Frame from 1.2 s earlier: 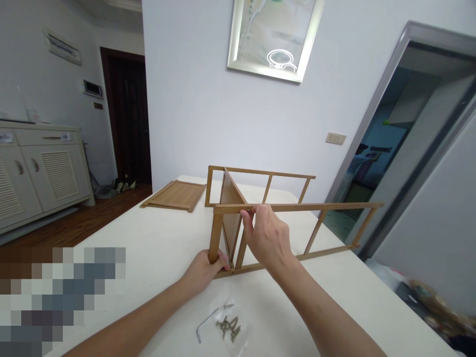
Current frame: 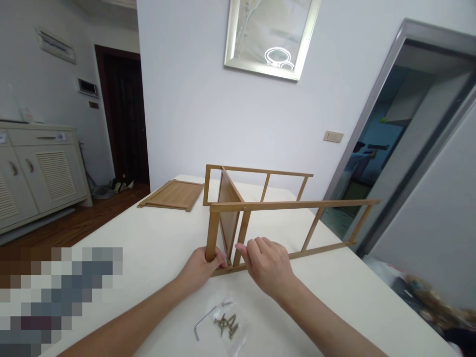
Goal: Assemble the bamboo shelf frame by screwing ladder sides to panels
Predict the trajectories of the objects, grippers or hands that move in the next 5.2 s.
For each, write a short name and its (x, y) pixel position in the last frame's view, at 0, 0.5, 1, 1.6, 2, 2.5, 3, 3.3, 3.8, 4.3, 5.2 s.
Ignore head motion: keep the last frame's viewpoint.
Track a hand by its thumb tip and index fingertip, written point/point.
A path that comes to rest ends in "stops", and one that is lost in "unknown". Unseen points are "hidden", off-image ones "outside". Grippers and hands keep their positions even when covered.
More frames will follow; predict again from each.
bamboo shelf frame with ladder sides: (275, 205) (274, 203) (274, 204) (276, 203) (279, 202) (278, 201) (274, 194) (274, 195) (275, 190) (274, 189) (271, 189)
silver hex key: (203, 319) (203, 319) (213, 292) (224, 262) (238, 261) (235, 264) (239, 267) (235, 271) (234, 271) stops
left hand: (227, 251)/(223, 263) (226, 253)/(222, 263) (226, 255)/(221, 263) (223, 253)/(218, 260) (223, 252)/(215, 261) (216, 268)/(216, 259) (220, 259)/(216, 258) (220, 261)/(212, 259) (219, 256)/(217, 248) (221, 250)/(215, 252) (222, 253)/(215, 253)
right hand: (241, 244)/(252, 255) (213, 321)/(206, 316) (182, 330)/(188, 331) (230, 279)/(210, 266) (245, 262)/(240, 265) (246, 264)/(241, 266) (245, 272)/(237, 272) (240, 278)/(233, 275) (243, 275)/(234, 269) (240, 280)/(230, 275) (239, 280)/(229, 277)

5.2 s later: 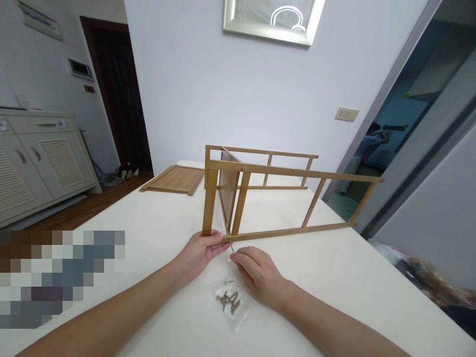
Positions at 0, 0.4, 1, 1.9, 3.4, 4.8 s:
right hand: (241, 263)/(230, 259) (241, 264)/(231, 260) (238, 265)/(232, 265) (239, 262)/(228, 256) (236, 260)/(242, 269) (244, 269)/(226, 260)

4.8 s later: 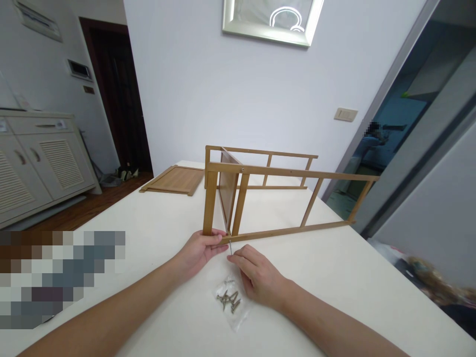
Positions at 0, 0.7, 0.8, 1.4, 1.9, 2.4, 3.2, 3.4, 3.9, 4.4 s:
right hand: (244, 268)/(226, 259) (239, 262)/(229, 257) (238, 263)/(229, 257) (234, 265)/(235, 271) (241, 261)/(234, 262) (236, 264)/(232, 267) (240, 263)/(229, 260) (242, 267)/(229, 260) (243, 266)/(230, 259) (238, 262)/(232, 259)

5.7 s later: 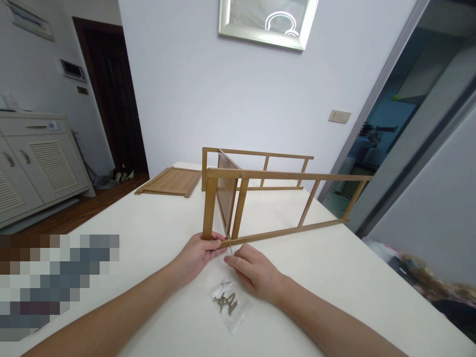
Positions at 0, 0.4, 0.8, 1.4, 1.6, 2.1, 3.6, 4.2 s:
right hand: (237, 264)/(226, 263) (241, 266)/(225, 261) (236, 261)/(234, 261) (236, 262)/(237, 266) (239, 264)/(234, 268) (240, 265)/(232, 266) (235, 264)/(232, 264) (232, 263)/(233, 262)

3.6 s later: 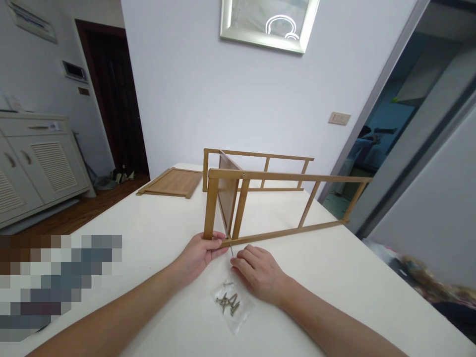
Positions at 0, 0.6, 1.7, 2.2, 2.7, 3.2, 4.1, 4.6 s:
bamboo shelf frame with ladder sides: (275, 177) (275, 176) (274, 177) (273, 186) (276, 190) (280, 192) (287, 192) (311, 192)
silver hex key: (232, 254) (232, 252) (232, 252) (239, 249) (246, 242) (247, 243) (245, 247) (250, 179)
left hand: (222, 242)/(223, 237) (221, 241)/(222, 235) (222, 242)/(222, 237) (222, 245)/(220, 245) (218, 247)/(217, 247) (218, 252)/(215, 251) (217, 255)/(230, 256) (230, 161)/(243, 165)
right hand: (236, 265)/(234, 265) (234, 264)/(234, 262) (233, 266)/(234, 269) (245, 257)/(238, 257) (255, 240)/(251, 242) (256, 239)/(252, 243) (255, 250)/(249, 252) (262, 169)/(256, 174)

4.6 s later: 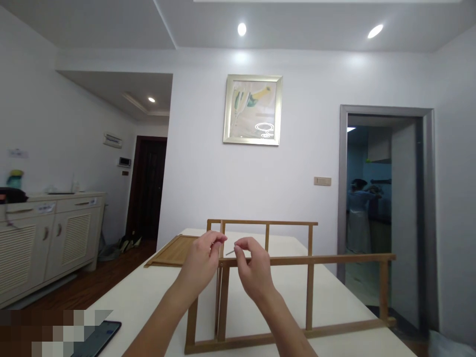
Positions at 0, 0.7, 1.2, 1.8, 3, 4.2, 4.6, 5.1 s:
silver hex key: (231, 252) (227, 254) (228, 254) (229, 264) (216, 275) (217, 274) (218, 268) (215, 275)
left hand: (218, 239)/(227, 241) (227, 259)/(231, 254) (220, 248)/(223, 252) (218, 264)/(225, 260) stops
right hand: (239, 244)/(235, 247) (229, 251)/(228, 256) (234, 251)/(233, 256) (230, 265)/(230, 268) (220, 280)/(218, 285) (222, 278)/(220, 288) (219, 275)/(220, 284) (218, 276)/(207, 277)

